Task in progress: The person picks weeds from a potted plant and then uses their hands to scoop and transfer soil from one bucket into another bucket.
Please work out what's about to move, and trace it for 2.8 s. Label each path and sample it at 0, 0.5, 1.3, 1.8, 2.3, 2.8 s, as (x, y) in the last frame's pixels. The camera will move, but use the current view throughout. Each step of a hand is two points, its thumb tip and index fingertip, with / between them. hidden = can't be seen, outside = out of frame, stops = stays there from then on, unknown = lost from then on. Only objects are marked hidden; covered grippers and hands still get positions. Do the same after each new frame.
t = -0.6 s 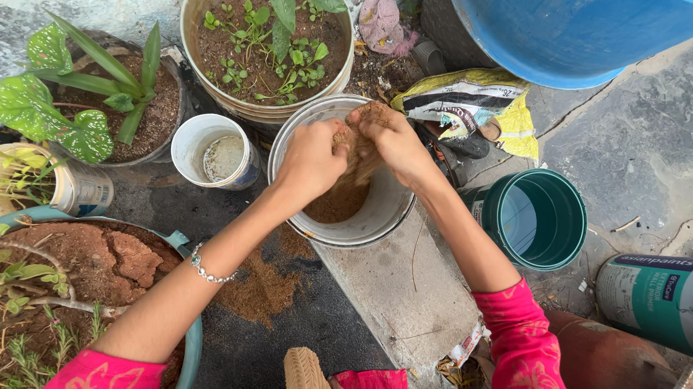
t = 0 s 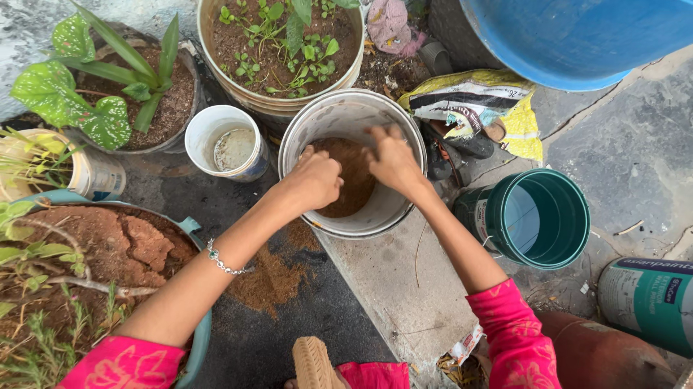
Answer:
large white plastic bucket: (352, 165) (352, 165) (374, 219) (377, 217) (381, 226) (389, 223)
left hand: (338, 175)/(331, 173) (327, 182)/(326, 160) (329, 262)/(313, 257) (332, 256)/(314, 239) (347, 277)/(327, 257) (367, 286)/(346, 259)
right hand: (370, 141)/(368, 126) (366, 154)/(368, 152) (424, 244)/(419, 241) (418, 247)/(413, 248) (419, 260)/(408, 258) (421, 258)/(416, 252)

